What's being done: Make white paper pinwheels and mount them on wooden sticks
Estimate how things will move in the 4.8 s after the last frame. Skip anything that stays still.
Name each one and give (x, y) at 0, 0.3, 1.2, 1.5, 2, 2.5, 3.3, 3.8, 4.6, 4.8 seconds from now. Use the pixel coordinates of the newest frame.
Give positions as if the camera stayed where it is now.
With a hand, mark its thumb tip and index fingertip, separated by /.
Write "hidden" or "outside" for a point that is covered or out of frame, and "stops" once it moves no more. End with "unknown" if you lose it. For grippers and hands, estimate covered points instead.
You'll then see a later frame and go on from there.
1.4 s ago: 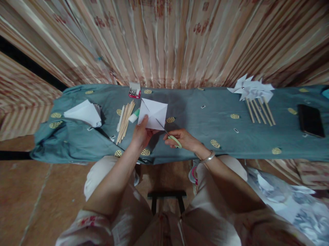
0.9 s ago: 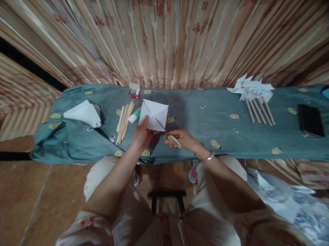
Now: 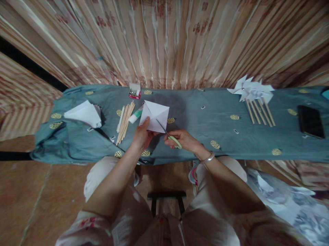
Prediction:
white paper square: (155, 116) (155, 116) (155, 116) (147, 114) (164, 124) (166, 126) (160, 119) (147, 112) (153, 113) (154, 113)
green-handled scissors: (169, 136) (169, 136) (169, 136) (173, 140) (192, 119) (183, 122) (178, 124) (171, 139) stops
left hand: (149, 117)/(152, 116) (149, 117)/(153, 116) (148, 116)/(151, 114) (142, 114)/(145, 111) (162, 121)/(160, 124) (157, 117)/(163, 120) (165, 127)/(162, 123) (156, 119)/(151, 122) (159, 122)/(156, 124) (159, 122)/(156, 123)
right hand: (162, 145)/(166, 143) (162, 145)/(166, 143) (162, 146)/(165, 143) (167, 149)/(169, 147) (181, 123)/(182, 119) (173, 129)/(176, 123) (166, 125)/(171, 125) (163, 147)/(165, 146) (162, 143)/(165, 145) (162, 143)/(165, 145)

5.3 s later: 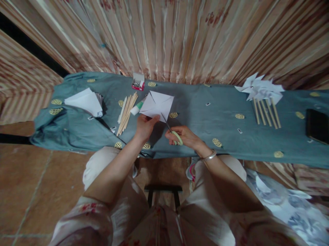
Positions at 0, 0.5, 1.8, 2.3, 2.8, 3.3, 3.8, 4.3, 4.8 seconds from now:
white paper square: (157, 106) (157, 106) (159, 108) (160, 108) (159, 108) (158, 110) (172, 125) (169, 123) (170, 126)
green-handled scissors: (172, 131) (171, 130) (171, 130) (171, 130) (171, 130) (190, 136) (210, 123) stops
left hand: (162, 116)/(159, 116) (162, 115)/(158, 115) (164, 117)/(160, 117) (164, 117)/(160, 118) (163, 117)/(160, 117) (162, 117)/(158, 114) (165, 129)/(163, 114) (175, 141)/(173, 127) (169, 145)/(167, 128)
right hand: (163, 137)/(167, 139) (163, 138)/(167, 138) (162, 136)/(166, 137) (162, 136)/(166, 136) (162, 136)/(167, 137) (180, 142)/(185, 140) (210, 126)/(214, 122) (174, 131)/(169, 126) (184, 134)/(180, 126)

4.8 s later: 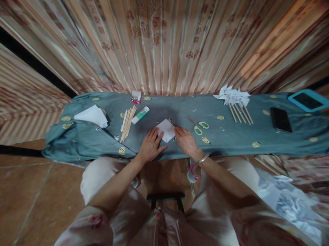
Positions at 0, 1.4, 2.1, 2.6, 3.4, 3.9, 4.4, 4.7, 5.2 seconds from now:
green and white glue stick: (140, 115) (140, 115) (140, 114) (143, 114) (175, 115) (177, 116) (178, 115) (175, 118) (172, 119)
white glue stick cap: (135, 120) (135, 120) (135, 120) (136, 119) (150, 126) (149, 121) stops
left hand: (166, 147)/(163, 133) (129, 126)/(128, 124) (133, 124)/(132, 119) (139, 120)/(139, 116) (156, 126)/(154, 125) (151, 124)/(151, 116) (170, 146)/(172, 134) stops
right hand: (178, 136)/(174, 130) (171, 125)/(172, 126) (170, 122)/(170, 125) (168, 121)/(167, 123) (170, 114)/(169, 120) (173, 119)/(174, 120) (171, 121)/(175, 124) (168, 126)/(173, 126) (166, 127)/(171, 126)

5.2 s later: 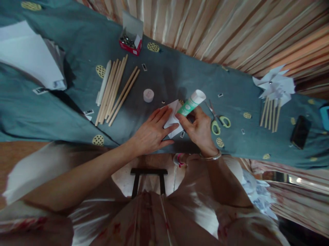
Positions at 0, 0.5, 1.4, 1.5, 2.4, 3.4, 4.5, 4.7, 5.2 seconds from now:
green and white glue stick: (190, 105) (186, 105) (183, 110) (183, 110) (187, 109) (186, 106) (182, 106) (181, 107) (180, 110)
right hand: (176, 114)/(182, 114) (172, 114)/(179, 114) (171, 120)/(177, 120) (171, 120)/(177, 121) (175, 118)/(181, 119) (174, 116)/(181, 116) (171, 116)/(177, 115) (170, 117)/(176, 116) (169, 120)/(176, 118)

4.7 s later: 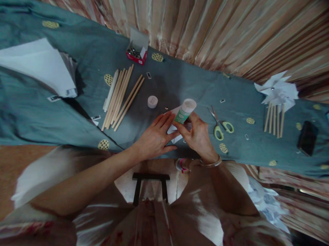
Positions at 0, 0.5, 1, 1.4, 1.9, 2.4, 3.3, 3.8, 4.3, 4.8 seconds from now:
white paper square: (176, 124) (176, 124) (176, 124) (176, 124) (175, 124) (177, 124) (183, 127) stops
green and white glue stick: (184, 112) (183, 115) (187, 115) (189, 112) (187, 111) (203, 110) (211, 107) (202, 110) (200, 112) (193, 111)
white glue stick cap: (152, 102) (152, 102) (152, 102) (152, 102) (152, 102) (152, 102) (162, 102) (173, 109) (177, 110) (175, 111)
left hand: (175, 147)/(181, 131) (175, 148)/(179, 132) (175, 148)/(181, 131) (175, 148)/(181, 131) (175, 148)/(181, 132) (175, 148)/(181, 132) (162, 108)/(160, 98) (175, 116)/(170, 106) (177, 119)/(171, 107) (178, 120)/(174, 107)
right hand: (173, 122)/(180, 121) (173, 125)/(179, 123) (176, 125)/(182, 124) (178, 123)/(184, 123) (175, 121)/(182, 122) (185, 118)/(189, 120) (210, 102)/(203, 106) (201, 110)/(198, 108) (201, 112)/(194, 111) (197, 111)/(187, 112)

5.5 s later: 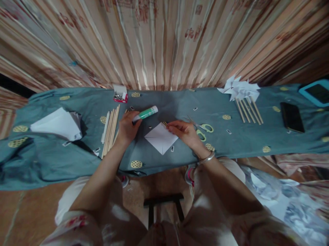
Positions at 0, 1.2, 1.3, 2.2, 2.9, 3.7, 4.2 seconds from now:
left hand: (140, 119)/(140, 111) (156, 150)/(160, 147) (157, 150)/(160, 148) (158, 149)/(160, 148) (153, 136)/(154, 137) (162, 152)/(164, 152) (163, 154)/(166, 149)
right hand: (168, 128)/(167, 127) (171, 149)/(165, 144) (170, 154)/(165, 146) (171, 150)/(167, 144) (175, 142)/(172, 135) (173, 155)/(167, 147) (167, 150)/(166, 151)

